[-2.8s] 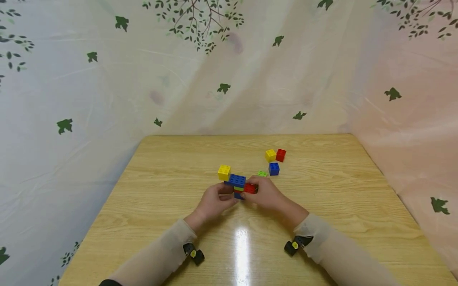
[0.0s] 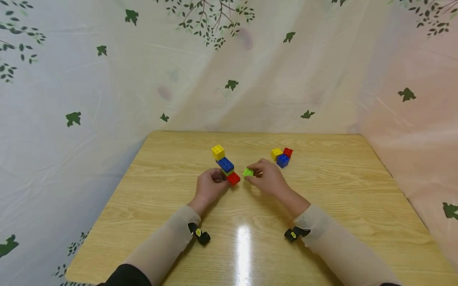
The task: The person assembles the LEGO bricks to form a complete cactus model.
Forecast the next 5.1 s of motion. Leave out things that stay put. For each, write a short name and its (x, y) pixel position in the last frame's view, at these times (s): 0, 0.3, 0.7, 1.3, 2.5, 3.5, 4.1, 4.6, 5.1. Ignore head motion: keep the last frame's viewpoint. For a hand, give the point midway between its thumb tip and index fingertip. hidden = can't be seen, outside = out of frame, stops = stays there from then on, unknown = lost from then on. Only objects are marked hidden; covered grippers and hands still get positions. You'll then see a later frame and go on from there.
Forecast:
lime green LEGO plate: (248, 172) (242, 174) stops
right hand: (247, 174) (242, 175) (239, 174) (239, 175) (238, 177) (238, 177) (244, 173) (263, 164) (281, 157)

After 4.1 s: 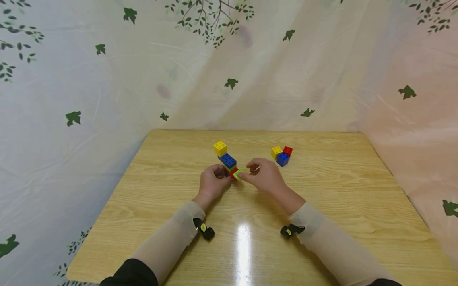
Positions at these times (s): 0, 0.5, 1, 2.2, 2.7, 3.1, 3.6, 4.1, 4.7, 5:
blue square LEGO brick: (283, 160) (283, 160) (283, 160) (283, 159) (283, 159) (283, 159) (273, 161) (262, 165) (251, 170) (247, 171)
right hand: (244, 171) (263, 162) (280, 156) (285, 159) (285, 160) (285, 159) (274, 161) (263, 166) (251, 171) (246, 172)

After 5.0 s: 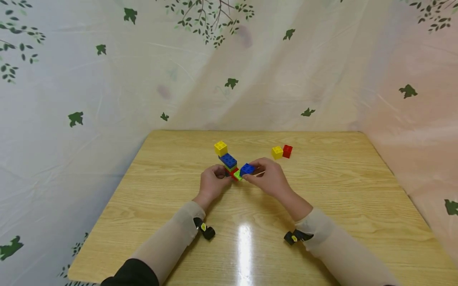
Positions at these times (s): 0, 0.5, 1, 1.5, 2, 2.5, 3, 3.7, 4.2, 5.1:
right hand: (247, 172) (243, 172) (241, 171) (241, 173) (242, 174) (242, 175) (244, 176) (262, 164) (281, 152) (291, 148)

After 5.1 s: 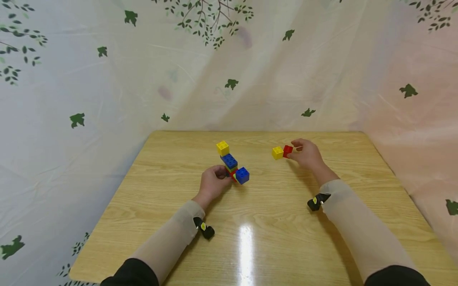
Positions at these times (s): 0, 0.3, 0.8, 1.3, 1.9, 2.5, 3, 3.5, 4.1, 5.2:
red square LEGO brick: (288, 151) (288, 150) (290, 150) (286, 144) (261, 145) (245, 152) (235, 155) (231, 156) stops
right hand: (291, 149) (288, 150) (290, 150) (287, 143) (263, 145) (246, 151) (237, 154) (232, 155) stops

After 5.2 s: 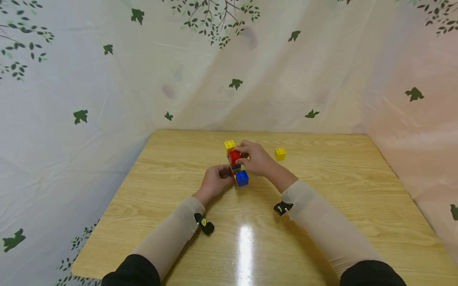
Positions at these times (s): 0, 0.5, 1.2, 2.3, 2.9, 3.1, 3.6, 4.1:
yellow square LEGO brick: (280, 153) (280, 153) hidden (280, 153) (281, 154) (280, 153) (276, 150) (267, 146)
right hand: (235, 155) (236, 156) (257, 153) (282, 152) (283, 153) (282, 152) (277, 148) (269, 146)

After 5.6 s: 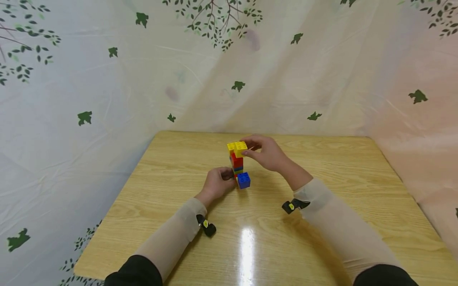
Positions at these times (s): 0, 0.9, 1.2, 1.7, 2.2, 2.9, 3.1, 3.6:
blue square LEGO brick: (244, 180) (244, 181) (244, 180) (244, 180) (244, 180) (250, 179) (252, 176) (259, 171)
right hand: (242, 147) (237, 148) (238, 149) (238, 148) (239, 149) (250, 161) (254, 169) (258, 173)

